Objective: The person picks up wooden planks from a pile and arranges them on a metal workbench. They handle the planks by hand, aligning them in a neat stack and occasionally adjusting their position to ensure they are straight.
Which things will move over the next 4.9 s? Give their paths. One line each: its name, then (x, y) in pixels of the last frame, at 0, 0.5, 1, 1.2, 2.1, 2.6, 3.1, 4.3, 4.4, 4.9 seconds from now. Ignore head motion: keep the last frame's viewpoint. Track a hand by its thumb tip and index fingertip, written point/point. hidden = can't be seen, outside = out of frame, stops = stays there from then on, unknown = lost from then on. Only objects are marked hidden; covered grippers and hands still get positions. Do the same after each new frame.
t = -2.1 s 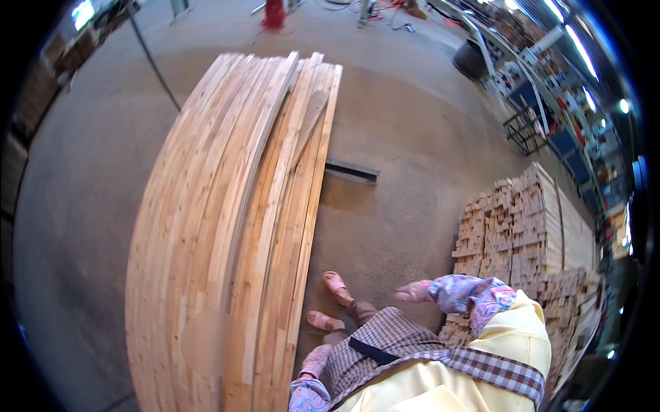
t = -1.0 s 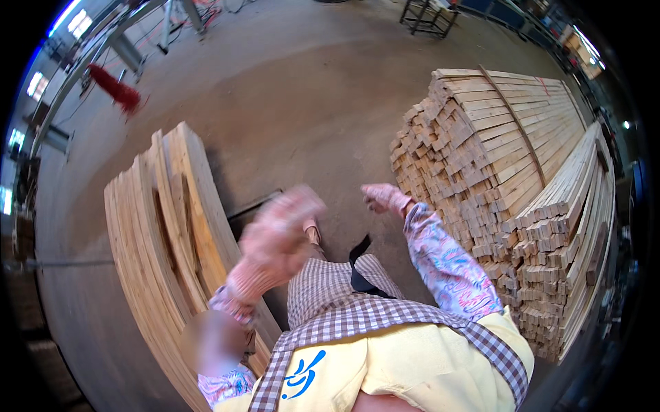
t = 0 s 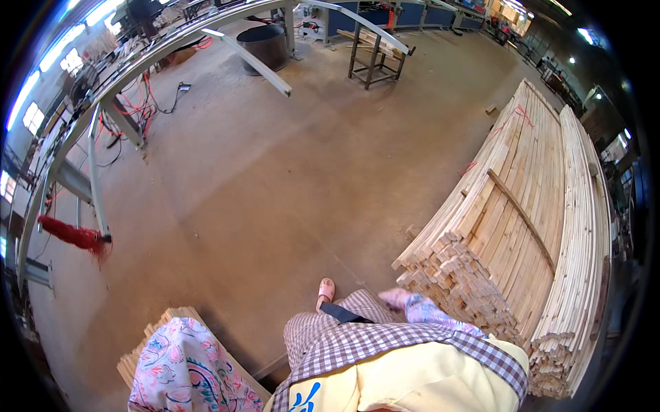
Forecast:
long finger-jointed wooden plank: hidden hidden hidden hidden outside outside outside (204, 21) (203, 23) (213, 15)
right hand: (378, 298)/(382, 305) (323, 181)/(324, 188) (373, 184)/(379, 198) (367, 182)/(371, 194) (330, 90)/(328, 96) (335, 75)/(338, 82) (308, 47)/(311, 49) (276, 12)/(273, 14) (279, 12)/(277, 14) (283, 9)/(280, 10)

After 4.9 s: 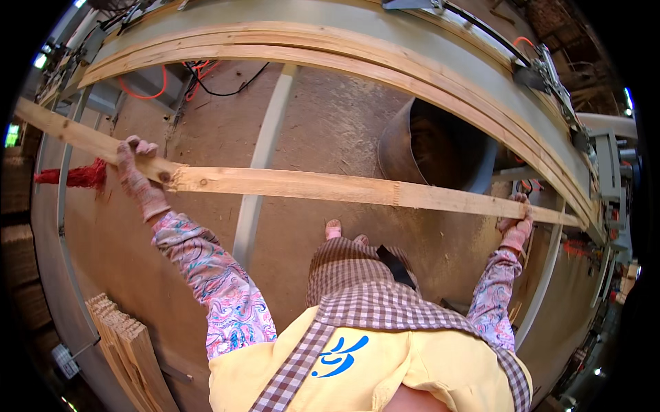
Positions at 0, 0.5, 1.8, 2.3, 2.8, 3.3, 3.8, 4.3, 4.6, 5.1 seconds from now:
long finger-jointed wooden plank: (309, 185) (399, 185) (378, 174) (378, 174) (378, 174) (289, 189) (306, 219) (385, 222) (388, 218) (397, 224)
medium wooden plank: hidden (245, 65) (315, 230) (323, 239) (440, 189) (394, 191) (400, 213) (401, 209) (397, 212) (409, 215)
short wooden piece with toothed end: hidden hidden hidden hidden (232, 223) (249, 210) (249, 239) (236, 232) (196, 257) (257, 232)
short wooden piece with toothed end: hidden hidden hidden hidden hidden hidden hidden (202, 204) (164, 227) (225, 185)
left hand: (123, 145)/(126, 144) (220, 130)/(215, 94) (156, 204)/(144, 192) (168, 189)/(173, 196) (149, 194)/(159, 199) (159, 178)/(175, 179) (166, 191)/(178, 198) (132, 186)/(143, 183) (76, 214)/(86, 207) (100, 144)/(128, 118)
right hand: (527, 205)/(524, 195) (526, 202)/(519, 189) (429, 253)/(425, 232) (417, 257)/(415, 238) (489, 217)/(494, 197) (440, 214)/(442, 192) (451, 237)/(451, 211) (448, 233)/(450, 207) stops

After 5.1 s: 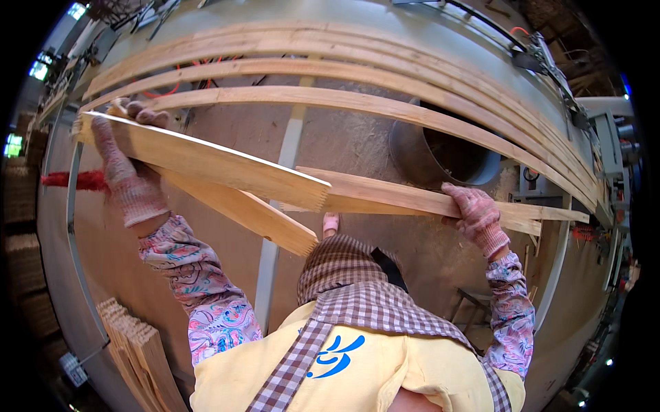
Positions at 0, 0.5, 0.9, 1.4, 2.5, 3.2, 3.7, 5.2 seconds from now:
long finger-jointed wooden plank: (397, 208) (472, 166) (472, 166) (472, 166) (472, 166) (472, 166) (472, 166) (552, 272)
medium wooden plank: (407, 196) (210, 169) (210, 169) (210, 169) (210, 169) (189, 167) (206, 233) (378, 214)
short wooden piece with toothed end: (242, 209) (372, 211) (434, 305) (464, 384) (584, 262) hidden hidden hidden
short wooden piece with toothed end: (211, 162) (412, 171) (474, 281) (484, 385) (586, 259) hidden hidden hidden
left hand: (97, 121)/(124, 102) outside/(353, 13) (522, 55)/(515, 82) (633, 237)/(617, 256) (368, 304)/(374, 281) (156, 170)/(183, 168) (133, 202)/(143, 186) (268, 226)/(266, 207)
right hand: (449, 220)/(450, 187) (447, 294)/(453, 253) (461, 397)/(472, 355) outside/(446, 394) (594, 271)/(596, 262) (358, 213)/(350, 148) (345, 248)/(321, 215) (533, 268)/(534, 254)

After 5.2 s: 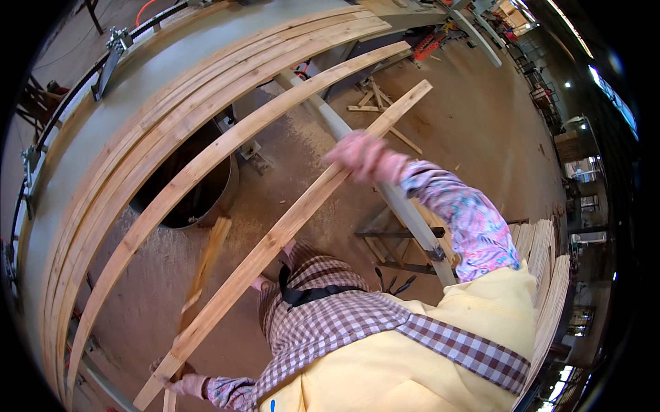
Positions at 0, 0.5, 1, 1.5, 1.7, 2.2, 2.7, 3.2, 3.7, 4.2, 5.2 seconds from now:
long finger-jointed wooden plank: (289, 225) (337, 196) (346, 205) (244, 301) (203, 394) (159, 280) (316, 260) (412, 320) (400, 316) (410, 324) (399, 294)
medium wooden plank: (196, 294) (263, 247) (281, 243) (218, 294) (145, 409) (188, 320) (309, 289) (403, 322) (390, 312) (404, 324) (425, 337)
wooden plank piece with dark knot: hidden hidden hidden (418, 130) (398, 66) (226, 209) (333, 253) (409, 304) (392, 307) (404, 315) (392, 287)
left hand: (160, 376)/(152, 365) (188, 331)/(186, 324) (207, 320)/(203, 310) (158, 378)/(138, 367) (150, 369)/(122, 352) (236, 284)/(221, 256) (340, 309)/(334, 271) (413, 348)/(412, 301) (405, 341)/(409, 305) (413, 351)/(417, 309) (404, 338)/(409, 290)
right hand: (336, 180)/(319, 172) (424, 125)/(414, 117) (413, 133)/(408, 130) (442, 126)/(434, 113) (419, 136)/(416, 114) (263, 306)/(252, 269) (328, 308)/(332, 280) (367, 314)/(368, 298) (355, 301)/(363, 281) (370, 308)/(369, 292) (362, 304)/(367, 285)

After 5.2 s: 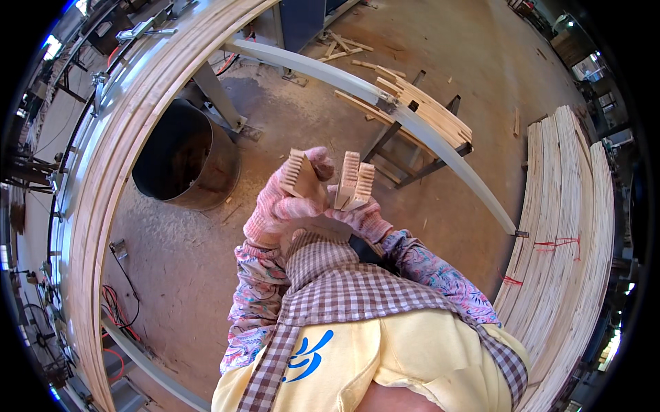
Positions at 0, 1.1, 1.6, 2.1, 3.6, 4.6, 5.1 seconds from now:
long finger-jointed wooden plank: (348, 181) (358, 130) (407, 70) (307, 106) (354, 125) (364, 103) (357, 98)
medium wooden plank: (300, 177) (297, 127) (369, 85) (290, 153) (331, 119) (329, 104) (335, 99)
wooden plank piece with dark knot: (362, 187) (372, 131) (422, 74) (322, 99) (368, 126) (376, 102) (369, 98)
left hand: (318, 210)/(322, 153) (330, 141)/(321, 109) (360, 95)/(345, 68) (325, 155)/(326, 161) (354, 185)/(349, 167) (356, 161)/(361, 144) (363, 168)/(366, 157)
right hand: (329, 216)/(330, 193) (348, 191)/(341, 168) (350, 141)/(356, 119) (327, 166)/(324, 139) (353, 181)/(354, 158) (353, 154)/(359, 135) (352, 155)/(357, 129)

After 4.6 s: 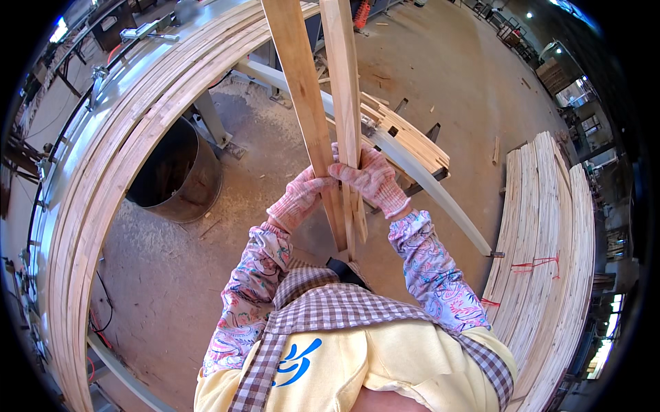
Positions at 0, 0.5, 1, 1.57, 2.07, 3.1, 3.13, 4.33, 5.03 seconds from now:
long finger-jointed wooden plank: (343, 124) (337, 120) (349, 158) (298, 142) (309, 153) (293, 167) (293, 167) (309, 173) (298, 166)
medium wooden plank: (311, 124) (317, 119) (331, 155) (284, 139) (307, 171) (291, 177) (291, 177) (306, 182) (296, 176)
wooden plank piece with dark knot: (355, 124) (349, 120) (364, 164) (306, 124) (320, 148) (297, 148) (297, 148) (361, 173) (356, 217)
left hand: (333, 178)/(339, 163) (339, 187)/(342, 176) (328, 209)/(326, 183) (313, 173)/(325, 169) (292, 107)/(305, 93) (253, 122)/(265, 102) (255, 122)/(267, 103) (281, 109)/(300, 110) (274, 116)/(289, 116)
right hand: (330, 170)/(337, 154) (330, 173)/(335, 148) (325, 209)/(331, 177) (316, 179)/(311, 147) (380, 148)/(335, 124) (346, 231)/(354, 192) (348, 230)/(356, 192) (389, 198)/(383, 189) (369, 245)/(371, 219)

